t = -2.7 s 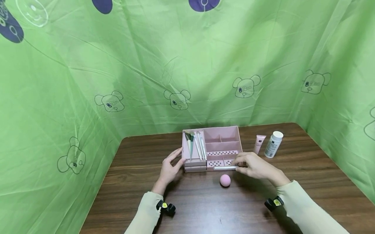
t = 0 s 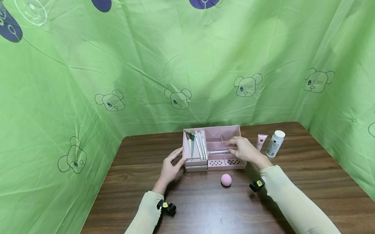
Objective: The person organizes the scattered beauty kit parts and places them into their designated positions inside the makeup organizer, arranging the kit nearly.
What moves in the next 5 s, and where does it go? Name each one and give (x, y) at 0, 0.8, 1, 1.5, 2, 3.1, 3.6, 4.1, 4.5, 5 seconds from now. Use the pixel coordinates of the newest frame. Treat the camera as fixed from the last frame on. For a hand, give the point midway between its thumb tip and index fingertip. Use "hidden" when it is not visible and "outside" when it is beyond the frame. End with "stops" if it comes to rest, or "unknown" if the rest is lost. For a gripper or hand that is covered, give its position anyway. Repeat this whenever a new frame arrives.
right hand: (227, 148) (228, 149) (228, 150) (229, 153) (229, 156) (229, 171) (227, 177) (225, 181) stops

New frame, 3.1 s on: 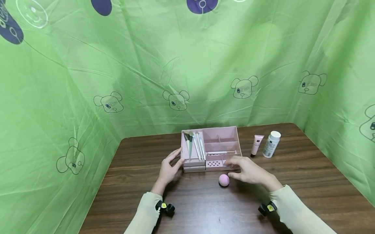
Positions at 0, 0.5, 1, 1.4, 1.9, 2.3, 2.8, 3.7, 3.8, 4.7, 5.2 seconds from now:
pink makeup sponge: (224, 180) (224, 180) (224, 180) (223, 179) (223, 179) (224, 177) (222, 171) (216, 159) (216, 158) (214, 159) (215, 162)
right hand: (226, 171) (225, 176) (223, 180) (222, 180) (222, 181) (222, 179) (221, 172) (216, 160) (215, 159) (213, 160) (213, 162)

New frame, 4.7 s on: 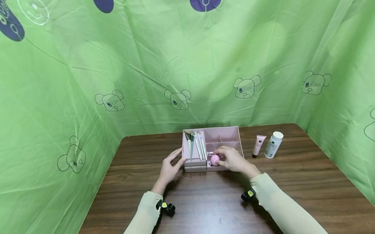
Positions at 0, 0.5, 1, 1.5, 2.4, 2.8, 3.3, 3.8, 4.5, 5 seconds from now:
right hand: (214, 160) (214, 163) (214, 162) (217, 158) (237, 137) (248, 131) (259, 130) (262, 136) (261, 143) (259, 142)

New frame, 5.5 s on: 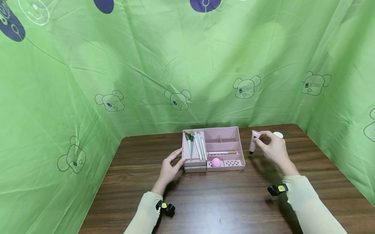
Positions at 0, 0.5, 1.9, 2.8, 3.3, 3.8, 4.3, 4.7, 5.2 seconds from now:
pink cosmetic tube: (254, 142) (250, 132) (218, 127) (216, 132) (218, 136) stops
right hand: (258, 137) (254, 128) (220, 122) (216, 129) (219, 135) (219, 133) (220, 133) (222, 132) (228, 130)

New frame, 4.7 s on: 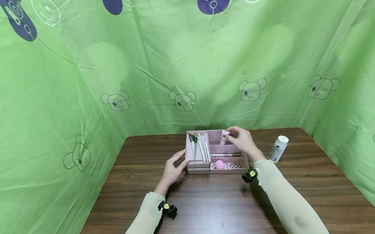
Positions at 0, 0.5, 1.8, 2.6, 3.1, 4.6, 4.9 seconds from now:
right hand: (227, 134) (233, 132) (263, 125) (279, 131) (283, 135) (280, 144) (277, 139)

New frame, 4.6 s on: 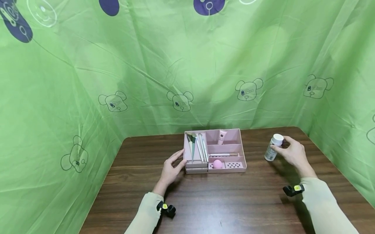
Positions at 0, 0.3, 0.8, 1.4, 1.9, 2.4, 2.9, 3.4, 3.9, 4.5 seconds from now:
white bottle: (273, 148) (271, 143) (263, 134) (250, 127) (241, 128) (237, 130) (237, 132) (236, 133) (236, 135) (234, 135)
right hand: (277, 143) (273, 138) (265, 129) (252, 122) (242, 123) (238, 125) (238, 127) (237, 130) stops

